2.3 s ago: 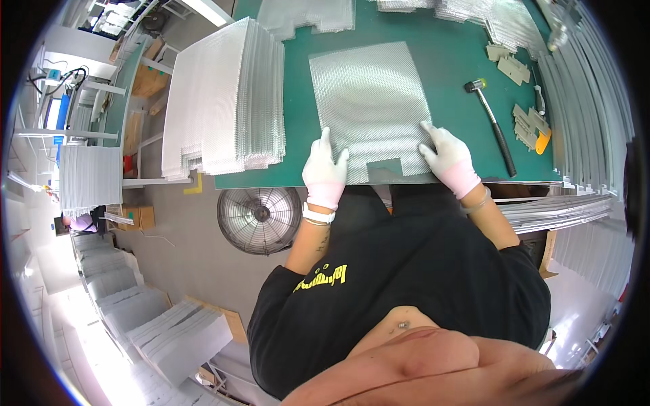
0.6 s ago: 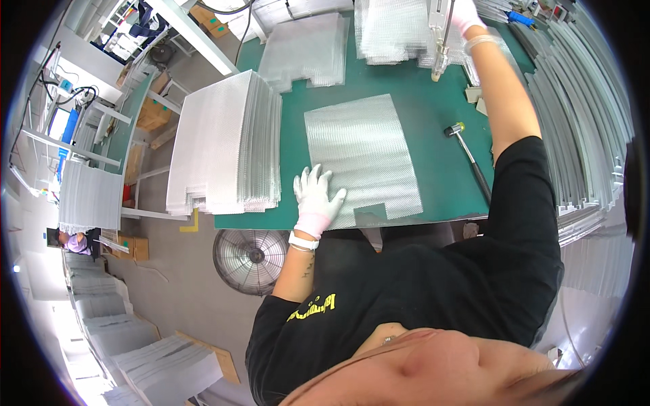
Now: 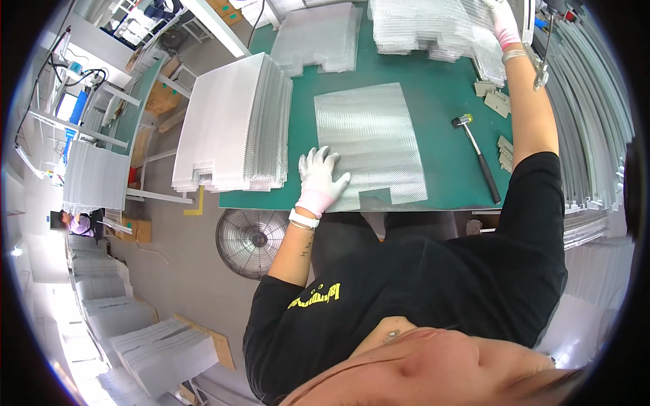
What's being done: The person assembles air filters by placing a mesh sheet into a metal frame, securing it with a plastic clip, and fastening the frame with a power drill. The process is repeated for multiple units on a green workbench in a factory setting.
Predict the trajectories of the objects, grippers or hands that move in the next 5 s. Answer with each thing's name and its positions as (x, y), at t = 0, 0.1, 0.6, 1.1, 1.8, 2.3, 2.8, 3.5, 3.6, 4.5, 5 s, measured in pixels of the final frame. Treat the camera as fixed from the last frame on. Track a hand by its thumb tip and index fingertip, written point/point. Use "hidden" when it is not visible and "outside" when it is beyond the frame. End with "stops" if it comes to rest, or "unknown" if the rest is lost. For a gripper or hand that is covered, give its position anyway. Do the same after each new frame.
shiny notched mesh sheet: (437, 15) (436, 17) (347, 133) (357, 141) (361, 145) (356, 147) (356, 147) hidden hidden hidden hidden
fine gray notched mesh sheet: (317, 39) (317, 39) (317, 39) (317, 39) (317, 39) (313, 43) (302, 36) (365, 136) (366, 136) (371, 143) (371, 143)
coarse silver notched mesh sheet: hidden hidden hidden hidden (483, 56) (483, 56) (483, 56) (483, 56) (483, 56) (498, 56) (492, 54)
left hand: (347, 176)/(335, 155) (346, 177)/(335, 156) (330, 177)/(306, 161) (341, 184)/(314, 161) (342, 186)/(315, 163) (347, 195)/(340, 170) (349, 180)/(341, 157) (346, 183)/(320, 161) (346, 183)/(321, 162) (342, 186)/(332, 159) (341, 186)/(323, 158)
right hand: outside outside (412, 140)/(422, 95) (417, 177)/(422, 143) (414, 180)/(416, 155) (348, 54)/(352, 40) outside (422, 175)/(422, 148) (421, 174)/(422, 148) (482, 73)/(493, 73) (505, 39)/(520, 46)

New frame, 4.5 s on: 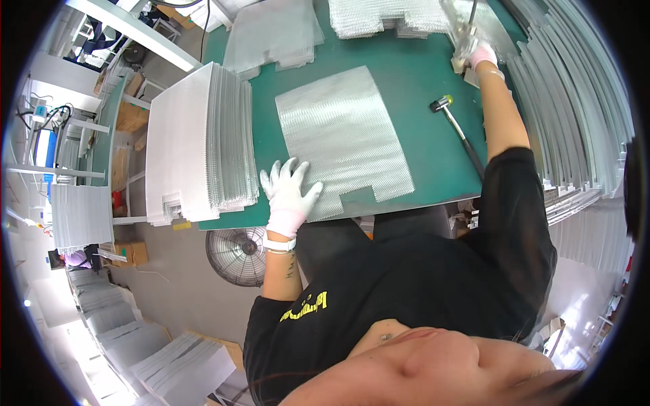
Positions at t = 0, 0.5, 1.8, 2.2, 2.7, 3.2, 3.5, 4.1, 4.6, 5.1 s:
stack of notched silver mesh sheets: (343, 142) (343, 142) (343, 142) (338, 142) (342, 140) (348, 154) stops
coarse silver notched mesh sheet: (475, 27) (469, 26) (326, 162) (328, 158) hidden hidden hidden hidden hidden hidden
gray-green plastic clip: (479, 80) (479, 80) (479, 80) (479, 80) (479, 80) (475, 84) (377, 247) (368, 226) (366, 231) (372, 226)
left hand: (318, 189)/(304, 162) (317, 193)/(293, 166) (325, 181)/(298, 158) (325, 182)/(302, 160) (321, 179)/(297, 151) (355, 242)/(349, 224) (345, 224)/(356, 223) (360, 222)/(368, 222) (358, 221)/(368, 221) (371, 205)/(376, 184)
right hand: (458, 45)/(470, 44) (482, 8)/(498, 14) (396, 157)/(405, 117) (394, 158)/(398, 130) (416, 121)/(414, 107) (468, 84)/(473, 77) (386, 240)/(381, 235) (378, 217)/(373, 219) (390, 207)/(385, 215) (381, 213)/(368, 218)

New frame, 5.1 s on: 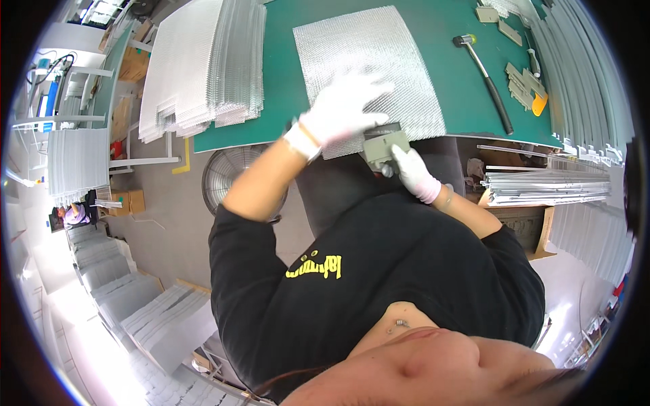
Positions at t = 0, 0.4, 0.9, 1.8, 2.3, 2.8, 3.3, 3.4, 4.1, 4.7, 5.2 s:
stack of notched silver mesh sheets: (368, 75) (381, 98) (386, 106) (370, 52) (370, 52) (370, 52) (383, 60) (373, 41) (373, 38) (364, 50) (356, 50)
gray-green plastic clip: (386, 148) (430, 149) (428, 163) (386, 96) (386, 96) (386, 96) (365, 109) (361, 82) (367, 76) (372, 87) (370, 86)
bendable metal frame strip: hidden hidden hidden (518, 156) (423, 200) (449, 174) (453, 134) (447, 137) (445, 139) (452, 152) (449, 145)
left hand: (386, 127)/(392, 107) (420, 140)/(427, 108) (416, 150)/(426, 122) (422, 176)/(427, 160) (186, 186)/(224, 181) (340, 138)/(301, 116) (416, 108)/(427, 104) (411, 82)/(422, 80) (420, 70)/(430, 70) (427, 89)/(436, 85) (302, 97)/(312, 81)
right hand: (394, 144)/(379, 151) (435, 137)/(423, 138) (429, 141)/(421, 142) (452, 152)/(451, 156) (596, 184)/(591, 178) (450, 36)/(441, 40) (449, 130)/(456, 99) (444, 124)/(445, 95) (443, 132)/(443, 103) (432, 79)/(425, 68) (423, 73)/(424, 72)

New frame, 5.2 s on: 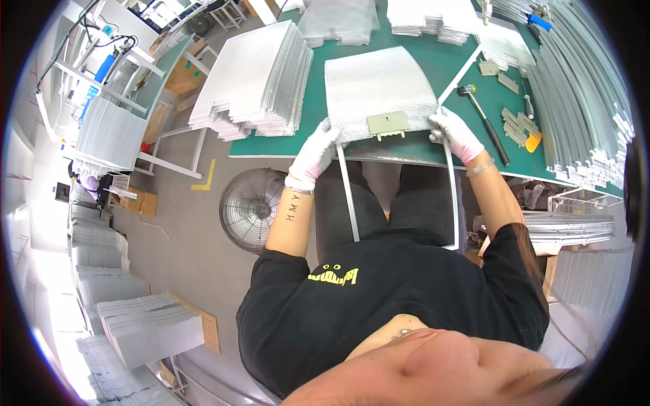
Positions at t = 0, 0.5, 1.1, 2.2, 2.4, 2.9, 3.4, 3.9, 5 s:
stack of notched silver mesh sheets: (379, 92) (379, 73) outside (382, 32) (381, 55) (381, 67) (377, 67) (390, 75) (386, 66)
gray-green plastic clip: (387, 124) (397, 125) (366, 40) (387, 107) (387, 119) (386, 120) (387, 124) (385, 100) hidden
bendable metal frame strip: (450, 178) (461, 182) (386, 139) (385, 126) (385, 128) (385, 125) (392, 126) (391, 95) (384, 89)
left hand: (331, 124)/(341, 116) (338, 138)/(312, 107) (297, 49)/(292, 35) (317, 70)/(309, 78) (325, 94)/(322, 88) (321, 77)/(307, 54) (370, 134)/(322, 113) (320, 99)/(323, 87) (331, 105)/(321, 90)
right hand: (431, 116)/(432, 115) (451, 117)/(445, 112) (442, 32)/(464, 52) (457, 51)/(454, 44) (448, 71)/(445, 59) (453, 40)/(452, 36) (453, 32)/(466, 43) (478, 52)/(472, 50) (469, 47)/(458, 44)

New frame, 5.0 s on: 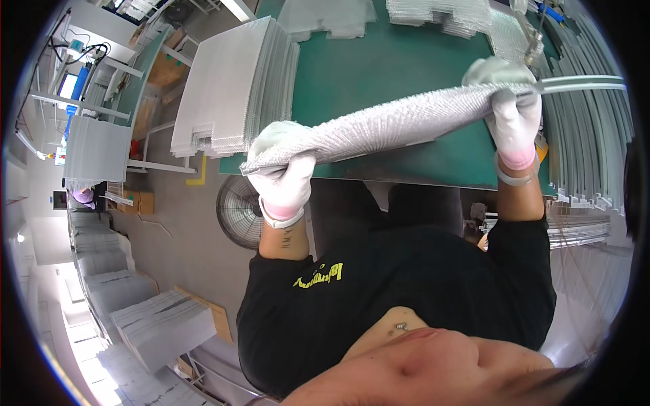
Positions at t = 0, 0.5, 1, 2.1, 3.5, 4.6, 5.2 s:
stack of notched silver mesh sheets: (396, 124) (406, 238) (406, 238) (404, 230) (391, 119) (384, 118) (373, 134)
gray-green plastic clip: hidden (385, 156) (385, 158) (398, 147) (383, 146) (382, 157) (373, 167)
bendable metal frame strip: (391, 148) (406, 238) (406, 238) (404, 230) (392, 124) (385, 111) (373, 129)
left hand: (326, 162)/(312, 142) (349, 194)/(361, 170) (376, 148)/(388, 135) (395, 157)/(402, 149) (296, 132)/(286, 117) (301, 115)/(297, 102) (325, 112)/(237, 79)
right hand: (502, 96)/(487, 81) (497, 259)/(505, 239) (486, 259)/(493, 245) (487, 247)/(493, 233) (489, 82)/(536, 51) (494, 95)/(475, 69) (432, 101)/(379, 80)

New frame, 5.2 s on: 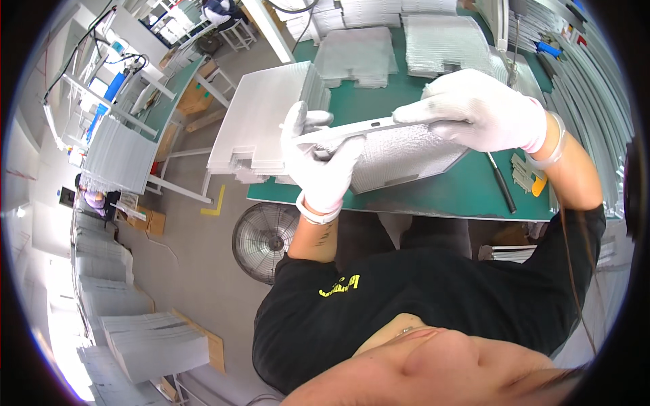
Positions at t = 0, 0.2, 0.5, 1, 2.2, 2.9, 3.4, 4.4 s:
stack of notched silver mesh sheets: (401, 154) (397, 153) (396, 151) (394, 153) (387, 145) (393, 124) (384, 127) (397, 123)
gray-green plastic clip: (400, 180) (397, 182) (396, 183) (394, 185) (387, 182) (377, 172) (345, 126) (347, 114)
bendable metal frame strip: (401, 150) (397, 150) (395, 148) (393, 150) (387, 143) (393, 124) (384, 127) (397, 123)
black-handled mallet: (497, 171) (497, 171) (497, 171) (497, 171) (497, 171) (497, 169) (520, 166) (538, 144)
left hand: (363, 138)/(299, 103) (362, 139)/(292, 93) (362, 135)/(300, 75) (357, 138)/(291, 98) (337, 124)/(316, 106) (340, 90)/(333, 58) (477, 146)/(499, 121) (486, 122)/(480, 87)
right hand: (443, 129)/(408, 113) (446, 124)/(407, 109) (446, 122)/(410, 107) (449, 126)/(409, 108) (436, 112)/(399, 96) (495, 178)/(503, 156) (515, 185)/(518, 176) (554, 178)/(548, 140)

